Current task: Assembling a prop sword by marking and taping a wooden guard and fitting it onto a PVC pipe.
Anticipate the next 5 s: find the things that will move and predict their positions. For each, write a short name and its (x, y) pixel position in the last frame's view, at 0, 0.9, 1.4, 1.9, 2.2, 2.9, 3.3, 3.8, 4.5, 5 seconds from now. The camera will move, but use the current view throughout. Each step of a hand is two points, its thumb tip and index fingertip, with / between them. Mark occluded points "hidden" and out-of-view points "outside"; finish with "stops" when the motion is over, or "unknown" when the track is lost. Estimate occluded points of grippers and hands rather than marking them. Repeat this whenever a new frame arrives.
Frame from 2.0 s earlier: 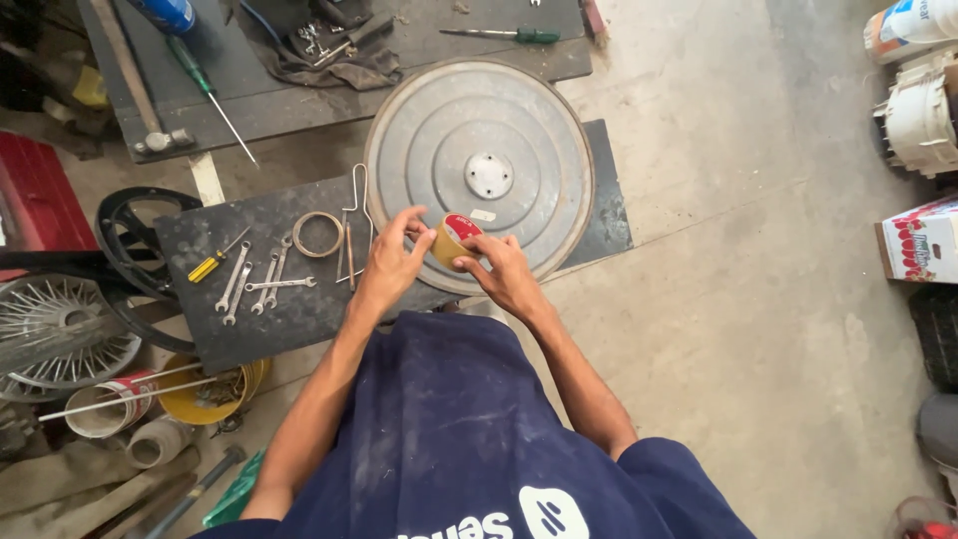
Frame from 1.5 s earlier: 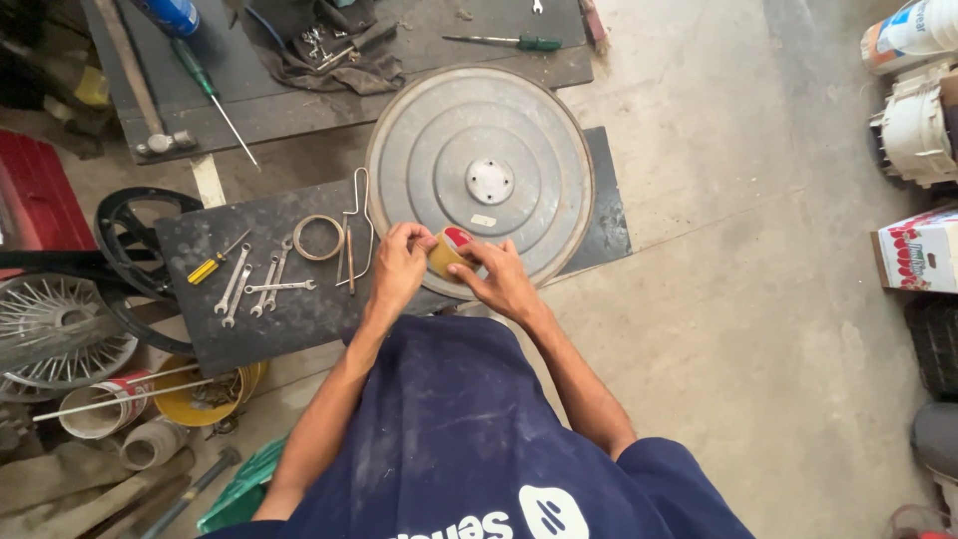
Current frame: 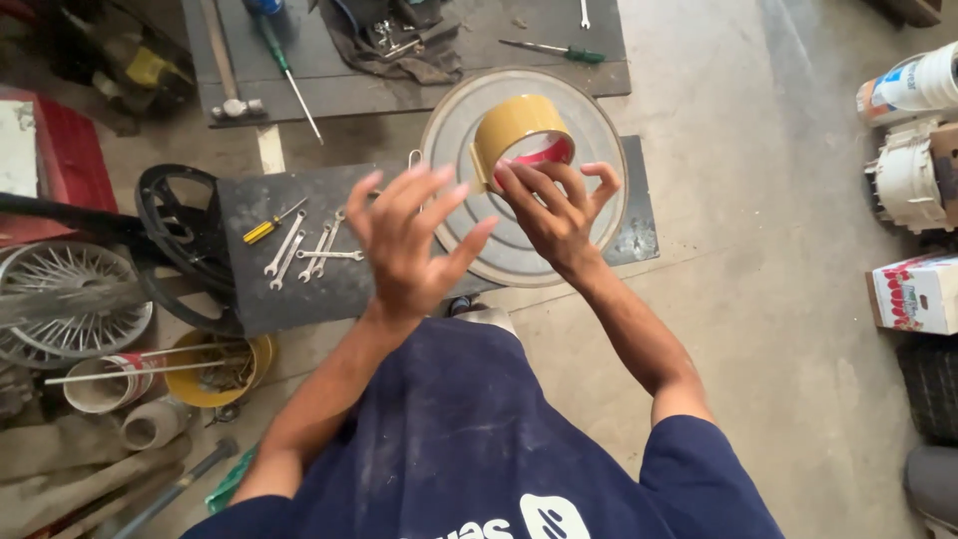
brown packing tape roll with red core: (522, 142) (491, 151) (579, 143) (540, 118) (511, 121) (449, 162) (448, 177) (437, 213) (442, 224) (439, 240)
left hand: (497, 223)/(464, 189) (439, 206)/(427, 210) (474, 287)/(468, 249) (482, 234)/(458, 211) (479, 182)/(479, 180) (412, 190)/(411, 192) (408, 217)/(372, 180) (444, 247)/(396, 223) (407, 245)/(408, 211) (420, 235)/(420, 231)
right hand: (506, 176)/(499, 171) (464, 182)/(472, 177) (557, 182)/(542, 182) (532, 158)/(511, 167) (489, 163)/(487, 159) (438, 192)/(424, 183) (425, 197)/(429, 191) (444, 200)/(437, 198) (453, 212)/(447, 209) (448, 222)/(441, 227)

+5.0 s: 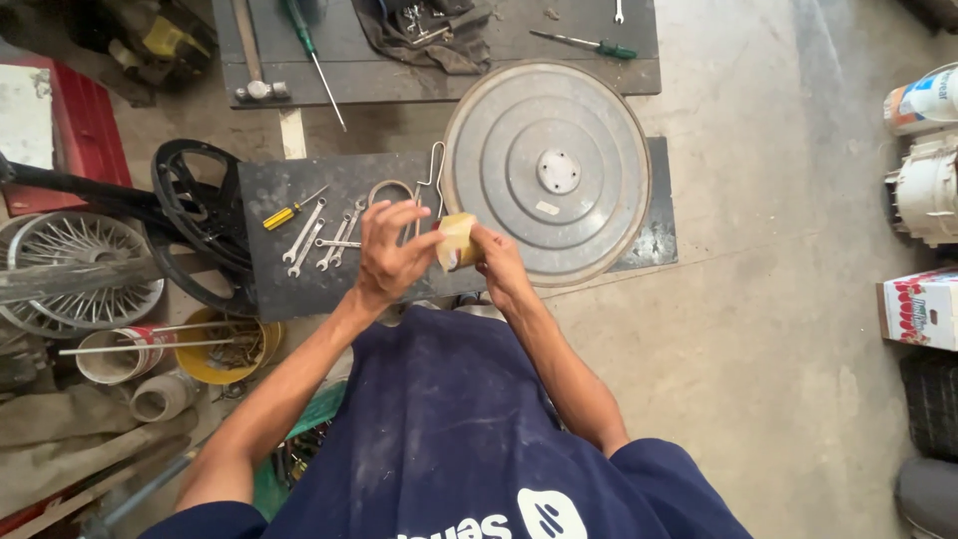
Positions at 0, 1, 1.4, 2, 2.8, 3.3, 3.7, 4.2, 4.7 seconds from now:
brown packing tape roll with red core: (458, 241) (412, 327) (457, 304) (426, 286) (415, 328) (416, 318) stops
small wire-frame hacksaw: (431, 180) (431, 180) (431, 180) (431, 180) (432, 207) (463, 193) (490, 230) (436, 296) (461, 281)
left hand: (442, 239)/(442, 235) (400, 254)/(396, 247) (419, 255)/(425, 244) (414, 211)/(407, 214) (407, 261)/(399, 268) (410, 252)/(404, 258) (416, 246)/(408, 250) stops
right hand: (468, 224)/(460, 228) (419, 337)/(419, 329) (427, 263)/(425, 284) (431, 308)/(440, 299) (445, 167)/(432, 163) (509, 191)/(505, 184) (515, 236)/(514, 237) (465, 286)/(466, 296) (524, 273)/(520, 265)

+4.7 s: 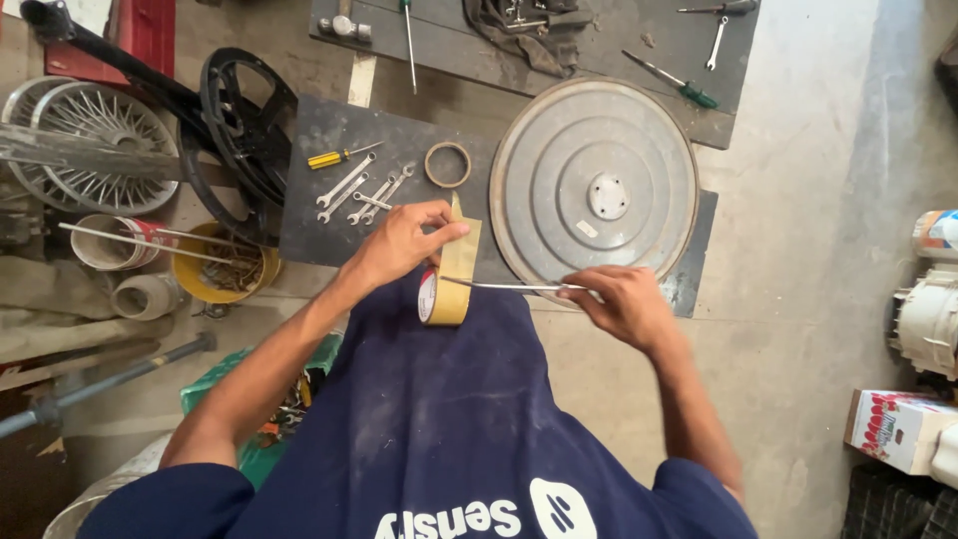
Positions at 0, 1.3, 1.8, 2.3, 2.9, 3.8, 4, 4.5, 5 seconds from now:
brown packing tape roll with red core: (445, 298) (443, 306) (440, 303) (441, 307) (439, 306) (435, 297) (459, 282) (452, 220) (465, 208)
small wire-frame hacksaw: (512, 286) (428, 282) (487, 286) (438, 280) (453, 279) (537, 207) (492, 194) (477, 179) (491, 181)
left hand: (466, 229)/(453, 233) (471, 243)/(461, 247) (465, 239)/(457, 244) (467, 243)/(454, 248) (465, 240)/(453, 247) (445, 226)/(438, 235) (446, 221)/(441, 231) (460, 207)/(452, 215) (465, 225)/(460, 225)
right hand: (564, 292)/(563, 284) (486, 293)/(477, 287) (548, 299)/(544, 295) (491, 288)/(503, 294) (509, 295)/(514, 293) (565, 243)/(572, 216) (505, 231)/(519, 210) (477, 259)/(493, 187) (445, 254)/(464, 223)

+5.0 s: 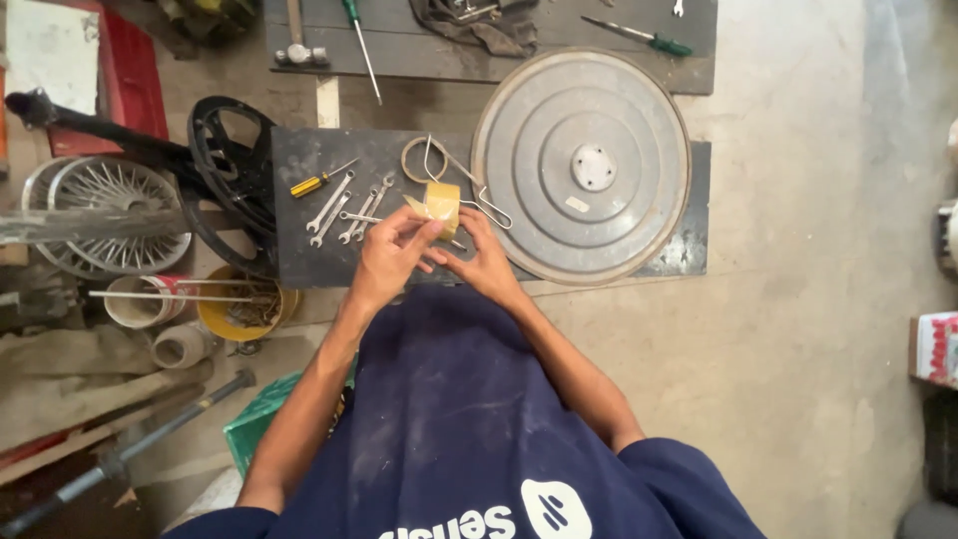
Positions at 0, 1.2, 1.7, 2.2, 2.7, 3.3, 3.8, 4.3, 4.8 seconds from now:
brown packing tape roll with red core: (442, 208) (613, 200) (576, 208) (543, 213) (581, 240) (591, 233) (557, 254) (487, 310) (484, 305)
left hand: (441, 225)/(438, 226) (614, 252)/(599, 197) (551, 212)/(543, 220) (512, 209)/(508, 220) (555, 244)/(556, 226) (532, 227)/(521, 224) (492, 208)/(486, 215) (492, 249)/(482, 246) (499, 259)/(487, 252)
right hand: (433, 257)/(446, 222) (590, 234)/(599, 228) (548, 229)/(551, 227) (518, 233)/(521, 234) (571, 248)/(572, 252) (593, 241)/(588, 247) (551, 255)/(554, 265) (486, 312)/(494, 314) (484, 315)/(493, 315)

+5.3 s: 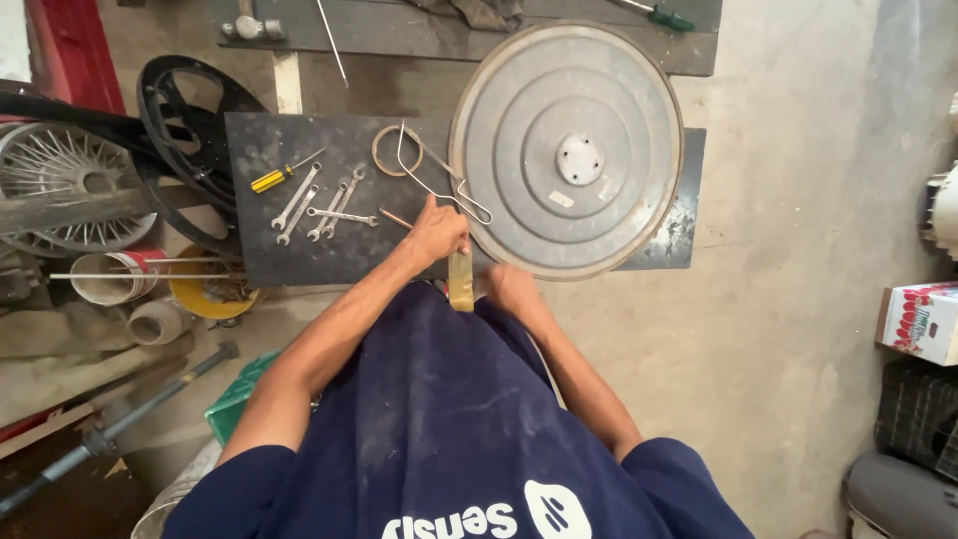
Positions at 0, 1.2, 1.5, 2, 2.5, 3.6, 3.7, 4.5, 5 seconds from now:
brown packing tape roll with red core: (461, 295) (458, 300) (459, 298) (459, 299) (459, 299) (451, 295) (453, 294) (375, 249) (377, 242)
small wire-frame hacksaw: (439, 172) (447, 291) (444, 287) (457, 290) (465, 293) (446, 195) stops
short strip of brown tape: hidden hidden hidden hidden hidden (373, 155) (355, 169) (311, 238) (443, 247)
left hand: (473, 251)/(462, 239) (467, 256)/(463, 244) (466, 254)/(462, 244) (466, 253)/(462, 243) (466, 252)/(462, 242) (329, 126)/(365, 151) (308, 142)/(347, 165) (255, 220)/(318, 234) (417, 217)/(450, 236)
right hand: (486, 284)/(492, 281) (493, 311)/(486, 303) (480, 300)/(483, 297) (491, 305)/(492, 297) (497, 304)/(501, 298) (469, 246)/(473, 229) (453, 278)/(476, 291) (358, 247)/(356, 239) (452, 242)/(446, 238)

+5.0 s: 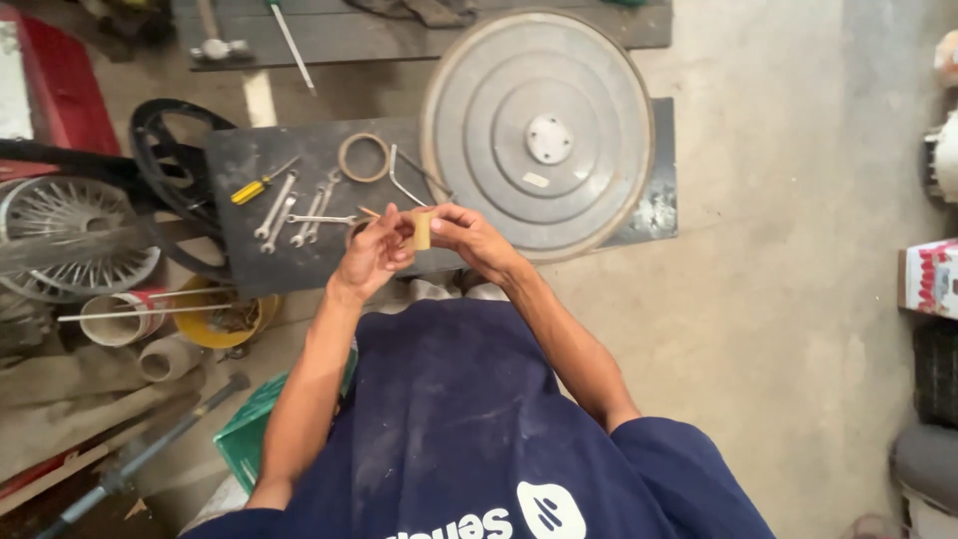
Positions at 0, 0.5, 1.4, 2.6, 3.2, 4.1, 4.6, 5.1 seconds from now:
short strip of brown tape: (421, 229) (526, 204) (532, 186) stops
left hand: (391, 202)/(427, 219) (515, 193)/(509, 193) (526, 177)/(517, 179) (521, 186)/(501, 183) (510, 228)/(517, 177) (536, 235)/(543, 183) (496, 216)/(503, 206) (511, 186)/(511, 179)
right hand: (427, 221)/(422, 219) (545, 207)/(548, 209) (548, 182)/(553, 189) (558, 204)/(570, 201) (544, 213)/(560, 179) (583, 291)/(593, 295) (584, 257)/(585, 253) (551, 194)/(549, 191)

